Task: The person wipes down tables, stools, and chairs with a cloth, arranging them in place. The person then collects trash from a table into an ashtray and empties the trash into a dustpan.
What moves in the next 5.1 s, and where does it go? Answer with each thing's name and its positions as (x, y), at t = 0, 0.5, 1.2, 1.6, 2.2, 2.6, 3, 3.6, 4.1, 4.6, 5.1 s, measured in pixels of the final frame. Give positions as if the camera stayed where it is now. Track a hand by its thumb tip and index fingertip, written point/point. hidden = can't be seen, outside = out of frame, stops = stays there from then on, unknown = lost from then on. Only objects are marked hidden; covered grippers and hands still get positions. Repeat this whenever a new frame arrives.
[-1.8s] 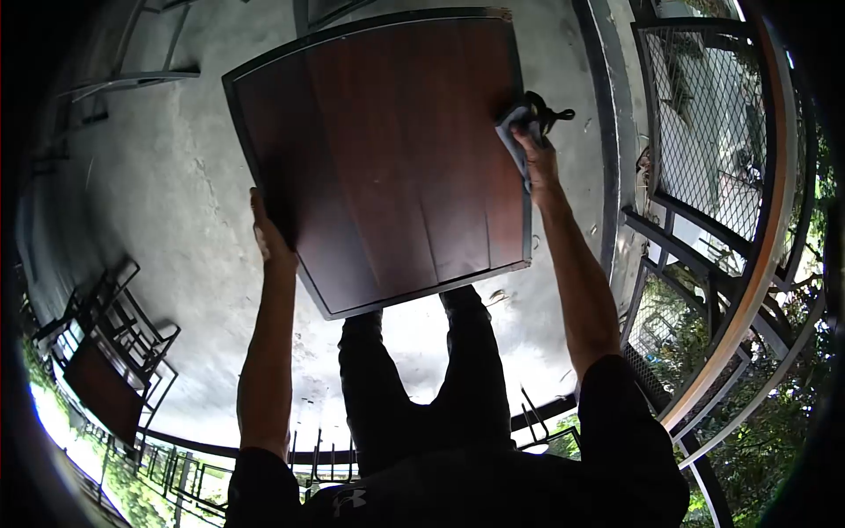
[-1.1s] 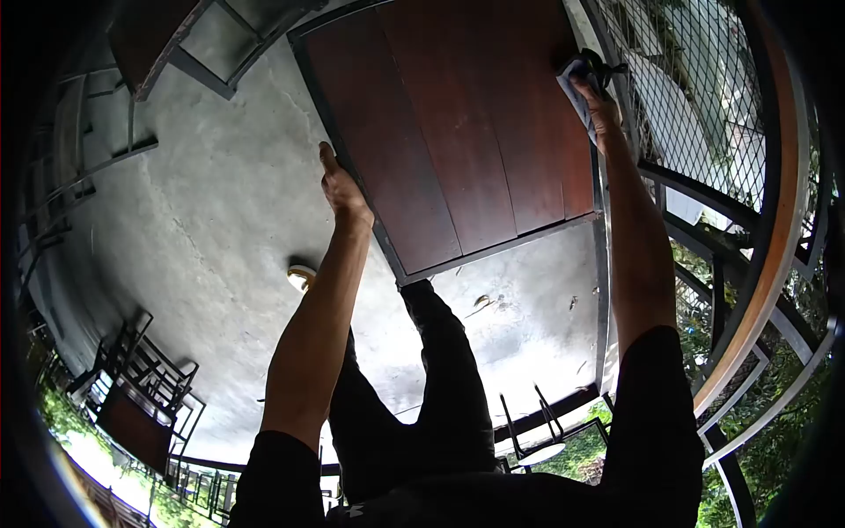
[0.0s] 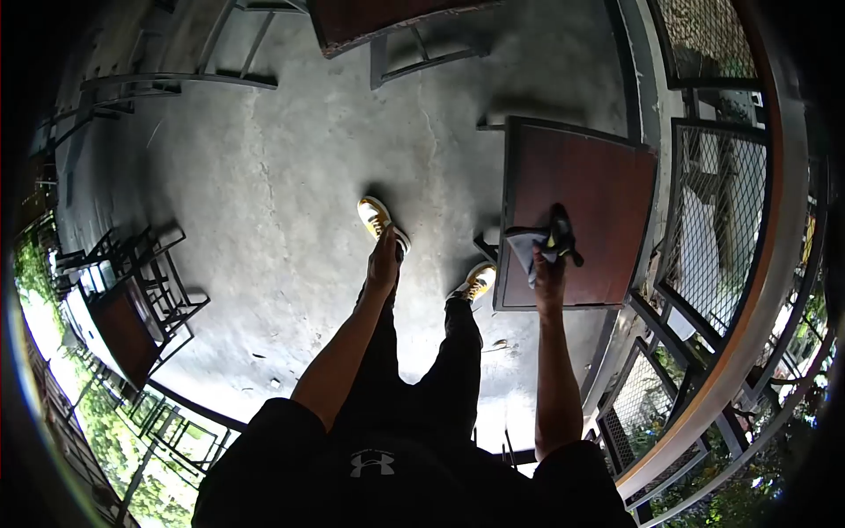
square red-brown wooden stool: (389, 17) (389, 17) (389, 17) (389, 17) (389, 17) (389, 17) (389, 17) outside outside outside outside
grey and yellow cloth: (544, 242) (397, 142) (377, 14) outside outside outside outside outside outside outside outside
left hand: (388, 235)/(390, 225) (269, 210)/(280, 205) (268, 79)/(271, 84) (336, 6)/(316, 24) (355, 19)/(318, 33) (348, 11)/(317, 31) (335, 10)/(315, 28) outside outside outside outside
right hand: (534, 250)/(545, 239) (388, 155)/(415, 129) (388, 35)/outside (392, 4)/outside outside outside outside outside outside outside outside

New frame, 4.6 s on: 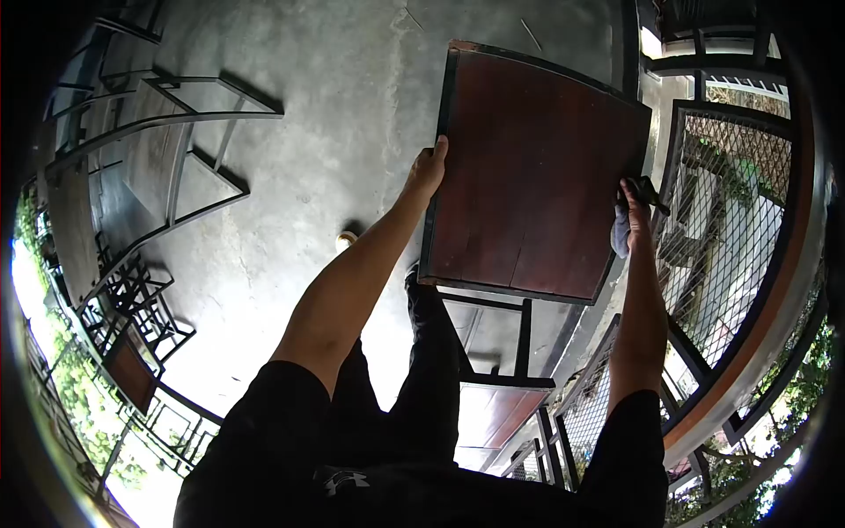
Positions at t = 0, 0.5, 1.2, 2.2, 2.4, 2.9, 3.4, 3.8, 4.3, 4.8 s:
grey and yellow cloth: (630, 211) (611, 257) (173, 239) hidden hidden (53, 176) (66, 217) (78, 285) (83, 287) (133, 251)
left hand: (440, 136)/(435, 156) (337, 215)/(346, 215) (150, 312)/(166, 314) (82, 305)/(101, 295) (77, 318)/(92, 314) (79, 297)/(90, 289) (71, 311)/(77, 304) stops
right hand: (622, 181)/(623, 180) (614, 226)/(621, 221) (142, 215)/(182, 196) unknown

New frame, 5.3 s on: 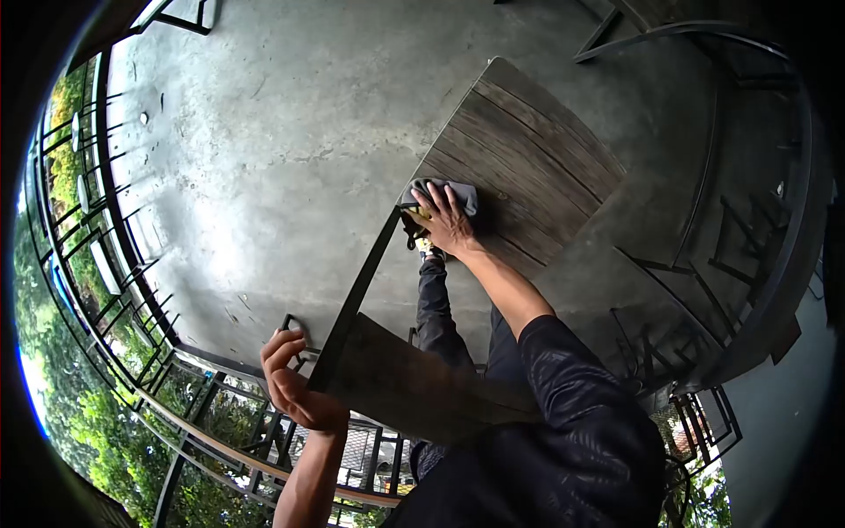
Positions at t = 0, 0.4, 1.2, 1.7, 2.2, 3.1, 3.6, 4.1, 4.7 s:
grey and yellow cloth: (438, 209) (458, 151) (576, 139) (602, 167) (550, 242) (539, 351) (553, 445) (547, 451) (638, 445)
grey wooden chair with metal frame: (508, 185) (522, 175) (540, 189) (539, 200) (543, 218) (538, 322) (536, 354) (559, 351) (623, 358)
left hand: (276, 375)/(300, 343) (275, 376)/(301, 345) (276, 372)/(283, 339) (262, 367)/(281, 334) (259, 365)/(280, 332) (286, 374)/(309, 346) (287, 373)/(308, 346) (278, 378)/(322, 368) (241, 351)/(320, 348)
right hand: (425, 226)/(406, 209) (437, 181)/(422, 152) (549, 155)/(554, 124) (580, 178)/(585, 152) (540, 258)/(541, 237) (542, 359)/(537, 345) (546, 462)/(554, 433) (531, 464)/(558, 446) (604, 463)/(645, 442)

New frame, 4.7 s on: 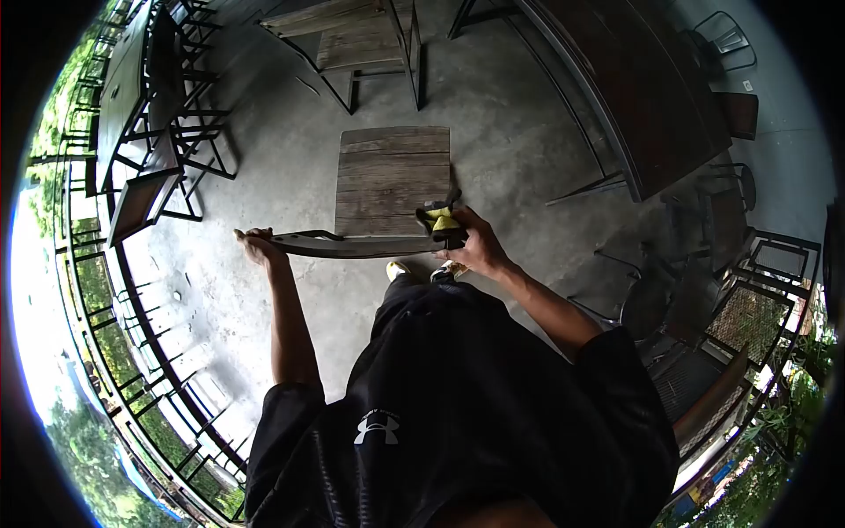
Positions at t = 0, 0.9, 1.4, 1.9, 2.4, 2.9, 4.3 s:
grey and yellow cloth: (442, 222) (441, 147) (569, 164) (650, 210) (618, 209) (603, 210) (607, 94)
grey wooden chair with metal frame: (391, 195) (386, 160) (440, 147) (529, 142) (538, 160) (534, 161) (547, 155)
left hand: (232, 234)/(254, 235) (226, 134)/(253, 142) (342, 36)/(361, 57) (521, 3)/(533, 28) (537, 37)/(535, 50) (525, 51)/(518, 61) (315, 46)/(314, 60)
right hand: (436, 254)/(443, 216) (431, 169)/(439, 148) (556, 170)/(566, 157) (638, 212)/(651, 201) (607, 206)/(622, 204) (588, 205)/(606, 205) (592, 85)/(604, 92)

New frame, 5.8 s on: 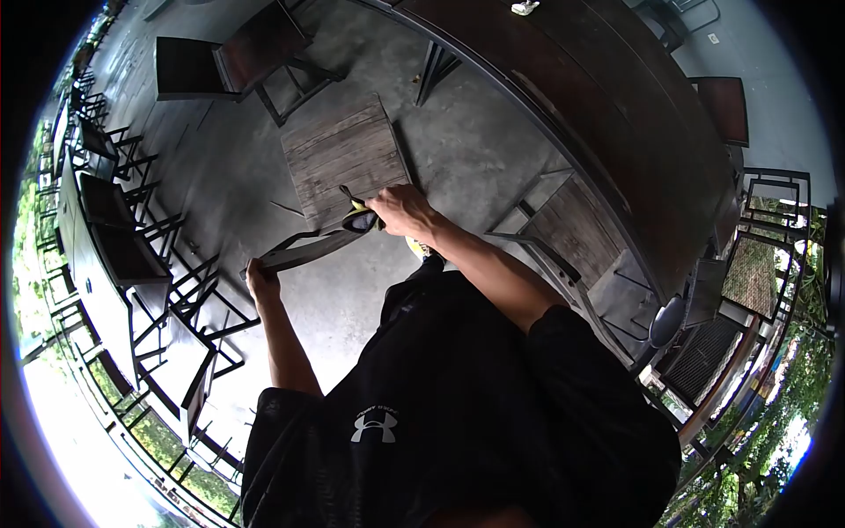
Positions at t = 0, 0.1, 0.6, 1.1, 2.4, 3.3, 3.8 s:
grey and yellow cloth: (362, 216) (365, 232) (428, 283) (473, 281) (492, 251) (517, 240) (534, 222)
grey wooden chair with metal frame: (343, 172) (345, 178) (389, 189) (461, 184) (485, 174) (483, 164) (490, 158)
left hand: (257, 260)/(256, 263) (260, 269)/(258, 270) (296, 282)/(284, 267) (369, 186)/(362, 171) (406, 137)/(398, 123) (410, 140)/(398, 127) (418, 114)/(413, 118)
right hand: (392, 219)/(378, 207) (396, 233)/(383, 221) (455, 295)/(445, 284) (490, 305)/(489, 290) (503, 274)/(505, 258) (530, 257)/(529, 240) (520, 238)/(537, 216)

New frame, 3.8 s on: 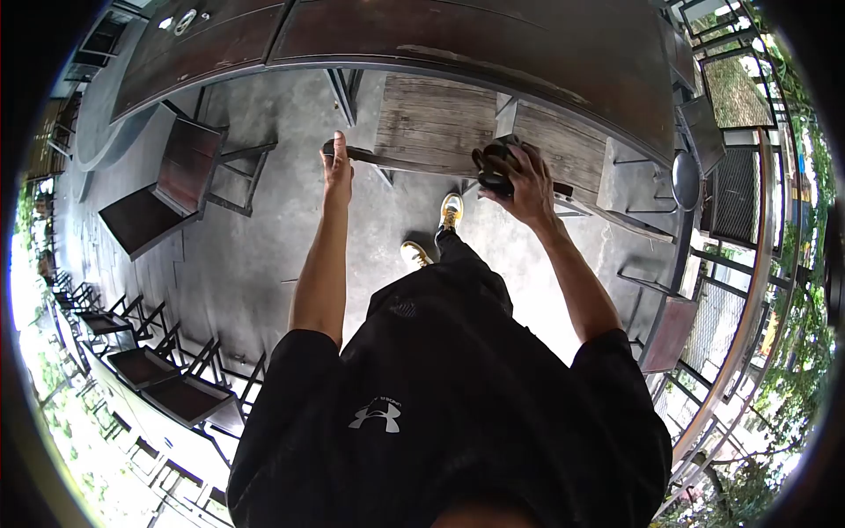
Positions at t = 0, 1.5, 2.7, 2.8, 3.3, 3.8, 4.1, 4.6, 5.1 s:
grey and yellow cloth: (499, 164) (434, 156) (378, 38) (361, 22) (339, 23) stops
left hand: (340, 136)/(340, 142) (236, 159)/(263, 156) (328, 25)/(333, 15) (321, 23)/(327, 12) outside outside outside outside outside
right hand: (494, 186)/(494, 157) (412, 151)/(434, 145) (355, 20)/(368, 16) (334, 16)/(344, 7) outside outside outside outside outside

